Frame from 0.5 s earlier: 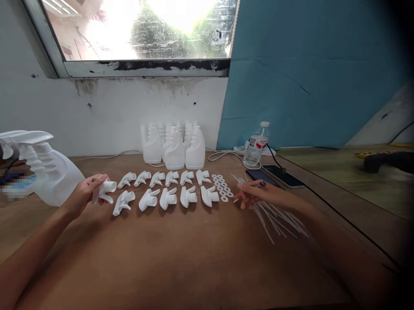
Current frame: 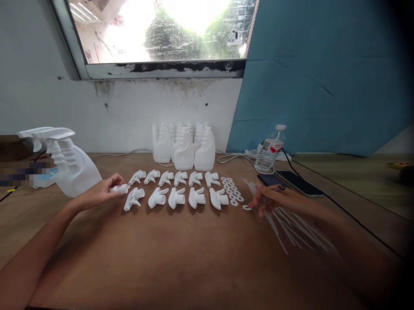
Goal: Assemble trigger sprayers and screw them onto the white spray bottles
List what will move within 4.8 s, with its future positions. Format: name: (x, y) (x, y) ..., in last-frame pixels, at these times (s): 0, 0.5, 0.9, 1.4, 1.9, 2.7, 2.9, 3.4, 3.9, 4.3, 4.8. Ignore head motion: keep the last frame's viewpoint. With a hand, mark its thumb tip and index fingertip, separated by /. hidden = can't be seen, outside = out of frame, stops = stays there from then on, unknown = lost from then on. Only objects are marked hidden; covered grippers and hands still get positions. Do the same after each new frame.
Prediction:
white trigger sprayer head: (118, 189) (117, 199) (119, 200) (123, 199) stops
small screwdriver: (272, 189) (277, 182) (277, 182) (277, 182) (276, 183) (271, 187) (271, 186) (277, 185) (278, 184) (287, 179) (231, 161)
white spray bottle: (79, 172) (79, 172) (79, 172) (79, 172) (79, 172) (79, 172) (79, 172) (79, 172) (79, 172) (107, 166) (152, 146)
white trigger sprayer head: (55, 137) (55, 137) (55, 137) (55, 137) (55, 137) (55, 137) (55, 137) (55, 137) (55, 137) (98, 127) (216, 170)
left hand: (120, 192)/(121, 188) (123, 205)/(121, 197) (131, 205)/(138, 186) (132, 202)/(140, 182) (139, 200)/(140, 197) (140, 203)/(145, 191) (142, 201)/(146, 189) (104, 167)/(100, 161) (93, 170)/(67, 173) (112, 173)/(96, 162) (159, 160)/(168, 154)
right hand: (254, 184)/(256, 207) (263, 175)/(261, 196) (262, 175)/(261, 196) (260, 175)/(259, 196) (257, 178)/(258, 199) (254, 181)/(257, 202) (252, 182)/(254, 202) (258, 177)/(257, 197) (260, 176)/(257, 195) (267, 167)/(259, 177) (208, 155)/(203, 166)

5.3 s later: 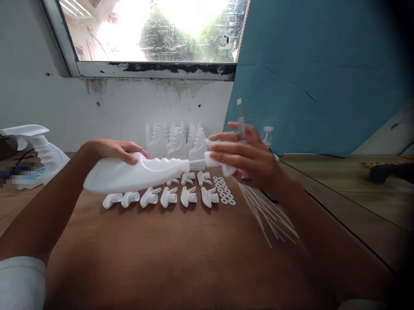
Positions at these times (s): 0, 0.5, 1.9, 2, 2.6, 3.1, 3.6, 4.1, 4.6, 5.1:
small screwdriver: (242, 133) (377, 99) (275, 140) (265, 147) (244, 157) (263, 157) (257, 174) (218, 227) (218, 224) (212, 222)
white spray bottle: (129, 174) (152, 146) (157, 152) stops
white trigger sprayer head: (219, 157) (336, 93) (246, 152) (235, 157) (212, 139) (172, 181) (177, 217) (177, 212) (179, 219) (175, 216)
thin plastic dip tube: (197, 162) (245, 84) hidden hidden (215, 163) (275, 185) hidden hidden hidden hidden
white ring washer: hidden hidden hidden hidden hidden hidden (180, 217) (182, 216) (184, 226) (177, 216)
left hand: (140, 160)/(149, 159) (150, 150)/(147, 143) (217, 180)/(222, 138) (226, 175)/(237, 141) (214, 160)/(201, 139) (177, 184)/(179, 181) (179, 207)/(181, 210) (180, 206)/(182, 208) (185, 212)/(181, 215) (178, 207)/(176, 209)
right hand: (220, 162)/(211, 165) (297, 114)/(333, 80) (247, 162)/(233, 140) (238, 168)/(229, 143) (212, 155)/(217, 162) (240, 155)/(249, 167) (241, 162)/(234, 174) (205, 224)/(208, 228) (202, 220)/(213, 230) (202, 217)/(205, 225)

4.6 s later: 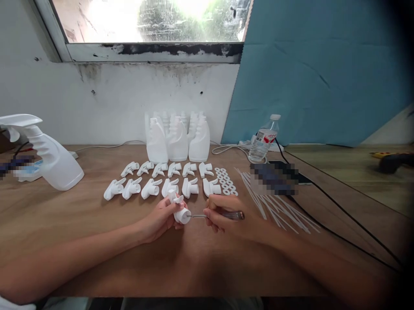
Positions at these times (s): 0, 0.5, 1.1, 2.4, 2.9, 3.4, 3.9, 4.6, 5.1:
small screwdriver: (221, 215) (215, 213) (223, 227) (211, 232) (210, 234) (227, 214) (254, 187) (252, 185) (254, 182)
white trigger sprayer head: (180, 211) (176, 207) (180, 210) (176, 207) (177, 208) (179, 209) (179, 209) (180, 211) (156, 175)
white ring washer: (186, 217) (179, 208) (187, 217) (178, 207) (179, 207) (191, 203) (228, 203) (229, 199) (230, 198)
left hand: (187, 203)/(183, 206) (180, 199)/(177, 200) (186, 202)/(182, 204) (179, 199)/(178, 200) (181, 200)/(180, 203) (182, 198)/(182, 203) (183, 199)/(183, 203) (184, 199)/(183, 202) (156, 176)/(157, 171)
right hand: (204, 211)/(216, 221) (204, 208)/(208, 217) (207, 221)/(222, 232) (200, 231)/(191, 231) (200, 228)/(188, 225) (217, 213)/(199, 213) (240, 197)/(237, 203) (235, 190)/(237, 202) (234, 185)/(237, 197)

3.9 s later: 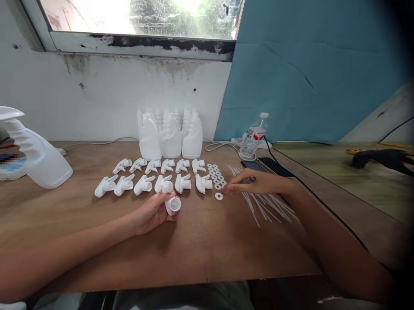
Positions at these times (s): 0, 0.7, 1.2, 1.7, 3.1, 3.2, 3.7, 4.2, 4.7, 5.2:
small screwdriver: (243, 181) (241, 179) (242, 176) (223, 195) (239, 247) (241, 245) (278, 196) (327, 131) (246, 131) (216, 130)
white trigger sprayer head: (172, 204) (173, 206) (148, 171) (102, 156) (111, 163) stops
white spray bottle: (47, 162) (47, 162) (47, 162) (47, 162) (47, 162) (47, 162) (47, 162) (56, 142) (141, 117) (139, 103)
white trigger sprayer head: (10, 116) (10, 116) (10, 116) (10, 116) (10, 116) (10, 116) (10, 116) (26, 90) (196, 143) (201, 136)
left hand: (175, 193)/(175, 198) (176, 193)/(176, 197) (148, 171)/(149, 167) (109, 159)/(104, 154) (109, 164)/(105, 164) (107, 163)/(104, 163) unknown
right hand: (229, 190)/(227, 197) (225, 184)/(227, 195) (224, 179)/(226, 190) (214, 188)/(215, 203) (214, 248)/(188, 255) (223, 282)/(185, 279) unknown

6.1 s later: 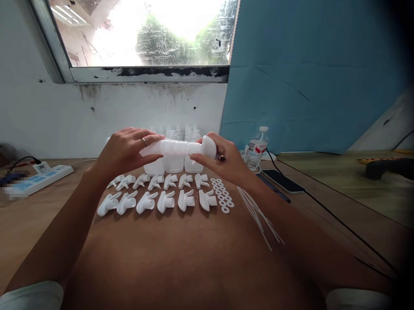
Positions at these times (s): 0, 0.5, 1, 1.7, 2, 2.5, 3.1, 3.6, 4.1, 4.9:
small screwdriver: (220, 156) (223, 157) (300, 125) (314, 124) (312, 126) (247, 175) (197, 241) (206, 239) (294, 200) (219, 212)
white spray bottle: (155, 146) (128, 174) (134, 162) (138, 152) stops
white trigger sprayer head: (206, 148) (215, 149) (281, 107) (288, 107) (289, 109) (231, 167) (179, 220) (180, 230) (167, 243) (161, 228)
thin plastic dip tube: hidden (185, 152) (212, 107) (224, 105) (224, 105) (228, 142) (232, 178) (236, 210) hidden hidden
left hand: (160, 156)/(163, 140) (136, 168)/(142, 164) unknown
right hand: (191, 159)/(196, 150) (214, 149)/(201, 145) (258, 122)/(265, 99) (267, 123)/(276, 100) (265, 122)/(273, 102) (222, 171)/(224, 166) (186, 241)/(177, 213) (200, 225)/(197, 227) (276, 193)/(300, 211) (205, 207)/(206, 214)

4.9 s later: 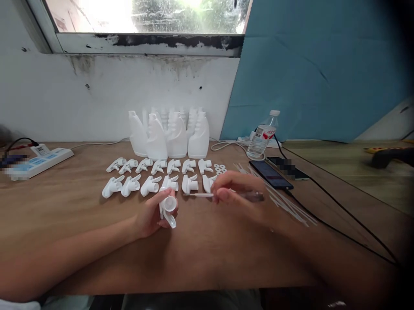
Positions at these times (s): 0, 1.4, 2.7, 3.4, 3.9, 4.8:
small screwdriver: (230, 195) (201, 234) (233, 205) (264, 175) (261, 174) (260, 174)
white ring washer: (170, 203) (172, 203) (204, 187) (242, 199) (239, 197) (237, 195)
left hand: (171, 188)/(169, 204) (176, 194)/(171, 202) (176, 190)/(174, 202) (178, 192)/(174, 203) stops
right hand: (215, 190)/(215, 197) (194, 232)/(194, 238) (224, 201)/(206, 196) (247, 177)/(243, 191) (245, 179)/(244, 193) (244, 177)/(242, 190)

